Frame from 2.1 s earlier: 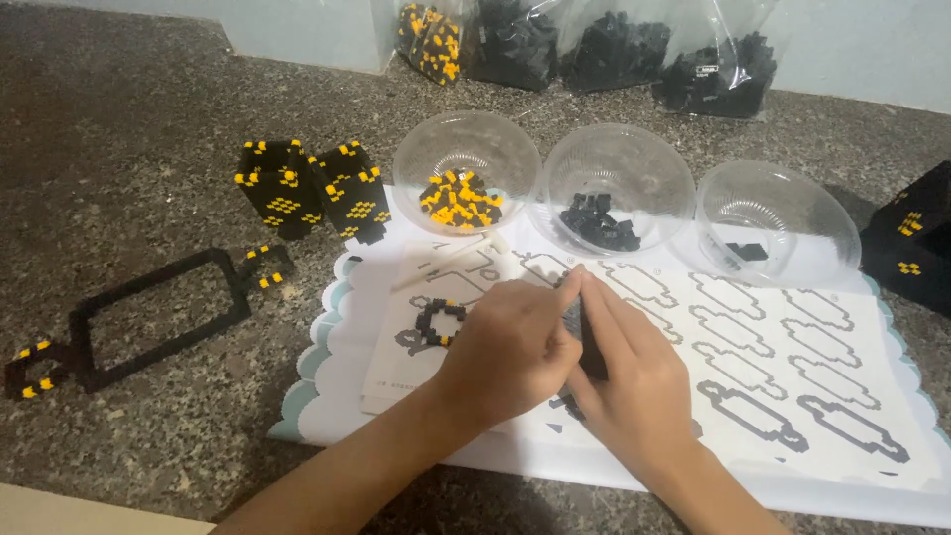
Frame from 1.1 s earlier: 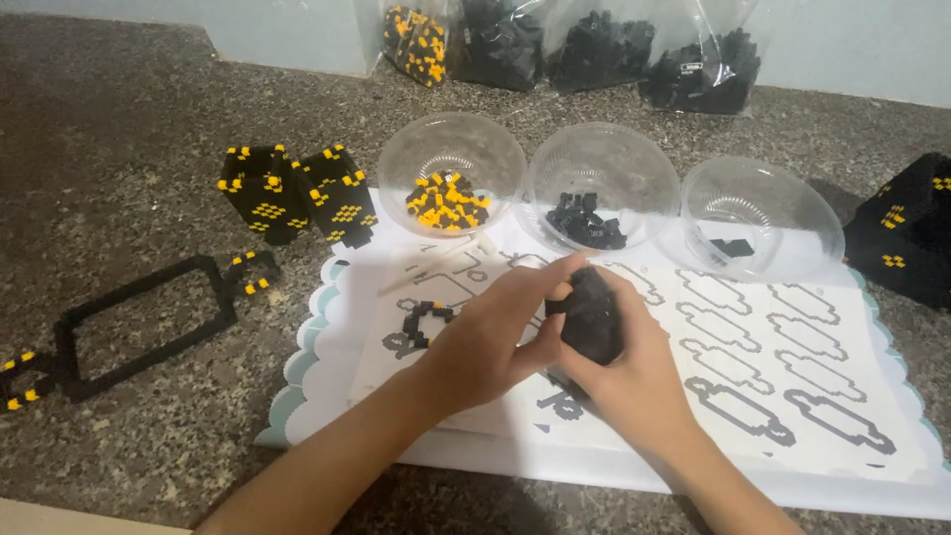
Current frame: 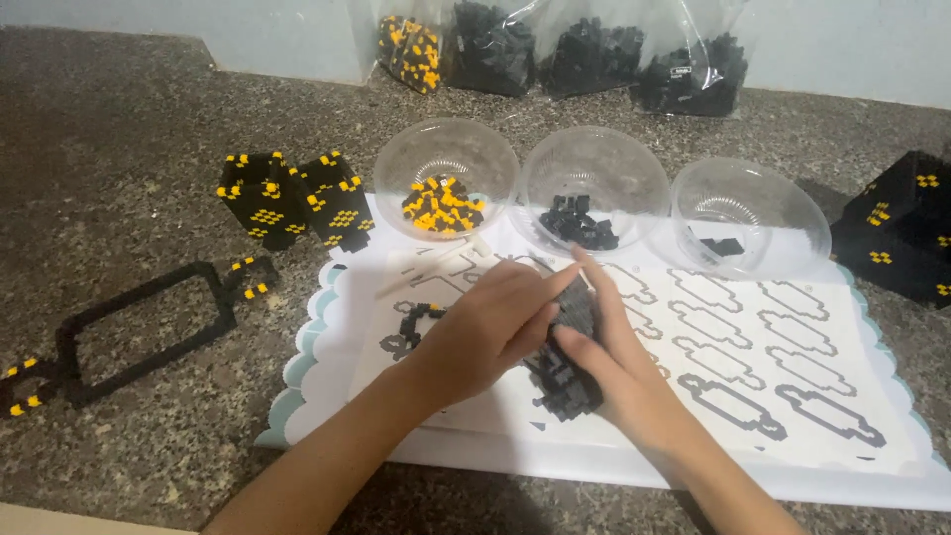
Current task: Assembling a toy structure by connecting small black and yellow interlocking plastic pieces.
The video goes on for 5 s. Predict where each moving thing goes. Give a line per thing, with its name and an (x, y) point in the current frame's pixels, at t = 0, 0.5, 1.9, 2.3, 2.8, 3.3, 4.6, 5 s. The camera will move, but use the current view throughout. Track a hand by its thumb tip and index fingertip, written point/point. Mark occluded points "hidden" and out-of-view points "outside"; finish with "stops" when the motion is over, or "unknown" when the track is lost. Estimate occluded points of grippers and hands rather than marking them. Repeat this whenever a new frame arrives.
black block structure with yellow accents: (568, 351) (575, 346) (583, 349) (583, 353) (585, 357) (578, 360) (569, 375) (568, 372)
left hand: (553, 312)/(577, 275) (559, 321)/(589, 284) (569, 333)/(593, 282) (563, 337)/(594, 287) (579, 343)/(603, 298) (582, 327)/(572, 334) (565, 334)/(589, 299) (557, 330)/(586, 304)
right hand: (564, 327)/(572, 246) (583, 313)/(572, 248) (597, 329)/(585, 256) (603, 333)/(574, 272) (604, 339)/(582, 261) (583, 335)/(571, 261) (577, 325)/(551, 288) (576, 328)/(559, 275)

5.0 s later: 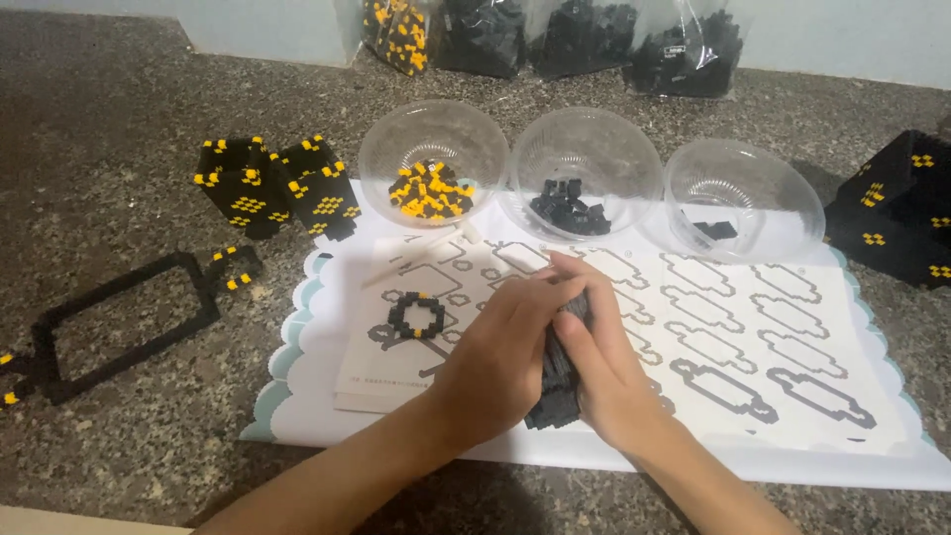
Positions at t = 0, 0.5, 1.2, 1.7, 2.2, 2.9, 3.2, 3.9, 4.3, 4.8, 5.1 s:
black block structure with yellow accents: (559, 360) (563, 349) (567, 360) (574, 359) (576, 346) (580, 339) (581, 336) (582, 326) (582, 330) (579, 334) (581, 339)
left hand: (547, 316)/(577, 289) (549, 320)/(573, 280) (547, 322)/(574, 299) (554, 334)/(580, 313) (559, 332)/(576, 286) (563, 339)/(590, 300) (570, 334)/(600, 307) (569, 340)/(592, 305) (574, 343)/(596, 299) (576, 334)/(585, 290) (583, 338)/(591, 295)
right hand: (567, 314)/(549, 261) (590, 312)/(563, 245) (578, 327)/(561, 256) (584, 330)/(567, 251) (580, 318)/(574, 242) (592, 330)/(588, 231) (601, 331)/(576, 235) (612, 337)/(596, 236) (610, 337)/(588, 246) (606, 320)/(595, 229) (609, 319)/(583, 234)

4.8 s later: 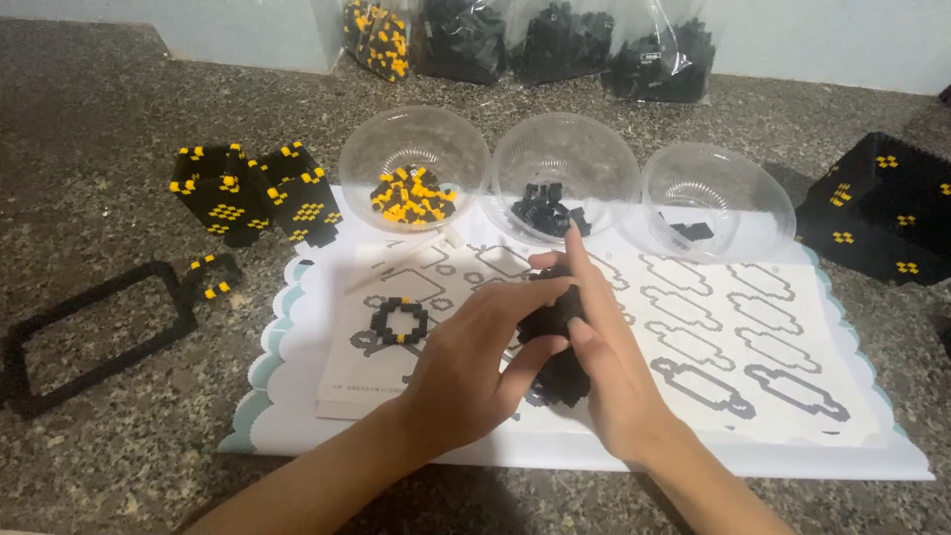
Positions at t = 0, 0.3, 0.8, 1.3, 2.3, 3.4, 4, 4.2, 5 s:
left hand: (552, 336)/(560, 292) (560, 340)/(567, 296) (542, 340)/(552, 289) (539, 333)/(550, 293) (549, 312)/(566, 266) (537, 305)/(562, 268) (539, 307)/(566, 264) (540, 308)/(567, 265) (542, 304)/(576, 258)
right hand: (580, 321)/(570, 231) (583, 320)/(560, 236) (582, 310)/(551, 238) (585, 317)/(552, 240) (583, 304)/(571, 238) (587, 305)/(578, 242) (600, 318)/(576, 239) (604, 302)/(577, 238) (616, 297)/(584, 233)

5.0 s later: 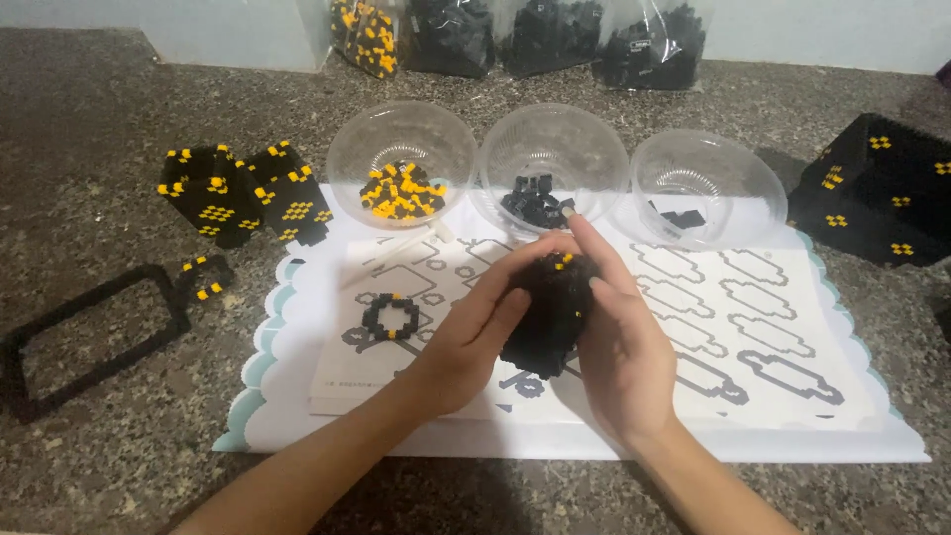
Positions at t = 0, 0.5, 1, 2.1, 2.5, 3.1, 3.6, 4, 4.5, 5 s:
black block structure with yellow accents: (548, 312) (556, 315) (527, 305) (529, 302) (530, 302) (529, 306) (533, 310) (535, 304) (551, 304) (542, 298)
left hand: (525, 293)/(560, 247) (530, 300)/(567, 254) (485, 250)/(539, 262) (490, 259)/(543, 243) (486, 255)/(544, 242) (487, 254)/(549, 245) (491, 258)/(550, 248) (493, 256)/(536, 222) (560, 315)/(552, 241) (539, 289)/(545, 235)
right hand: (601, 284)/(571, 223) (600, 292)/(573, 220) (571, 280)/(573, 214) (582, 292)/(544, 289) (578, 293)/(572, 363) (577, 290)/(525, 254) (584, 297)/(530, 261) (582, 283)/(539, 263) (592, 301)/(573, 256) (579, 280)/(550, 245)

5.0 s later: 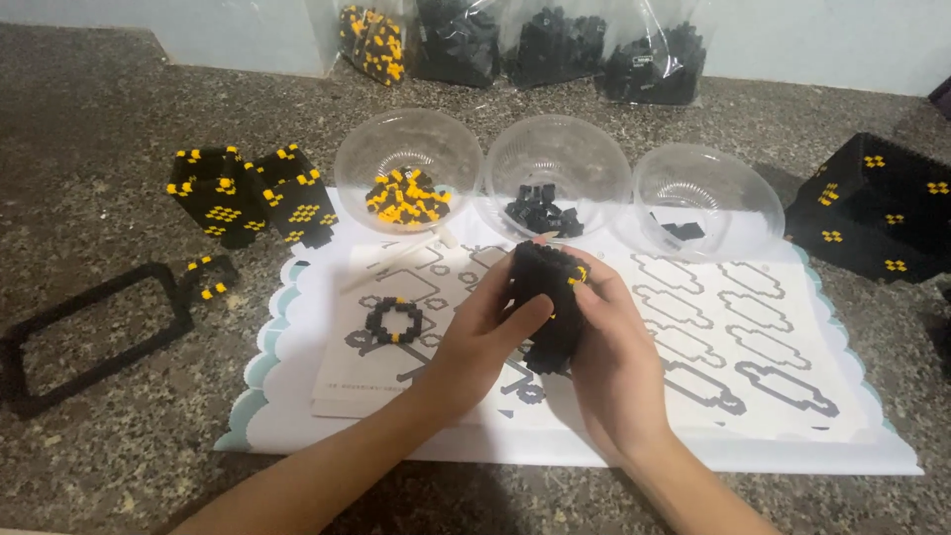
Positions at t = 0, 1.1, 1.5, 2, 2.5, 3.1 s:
black block structure with yellow accents: (547, 305) (543, 307) (505, 307) (493, 319) (484, 317) (515, 320)
left hand: (545, 296)/(549, 243) (554, 309)/(557, 260) (500, 260)/(530, 223) (498, 256)/(534, 275) (486, 257)/(548, 299) (507, 275)/(555, 288)
right hand: (584, 288)/(554, 254) (587, 291)/(555, 246) (556, 296)/(547, 267) (558, 296)/(556, 256) (557, 300)/(547, 250) (577, 311)/(573, 252)

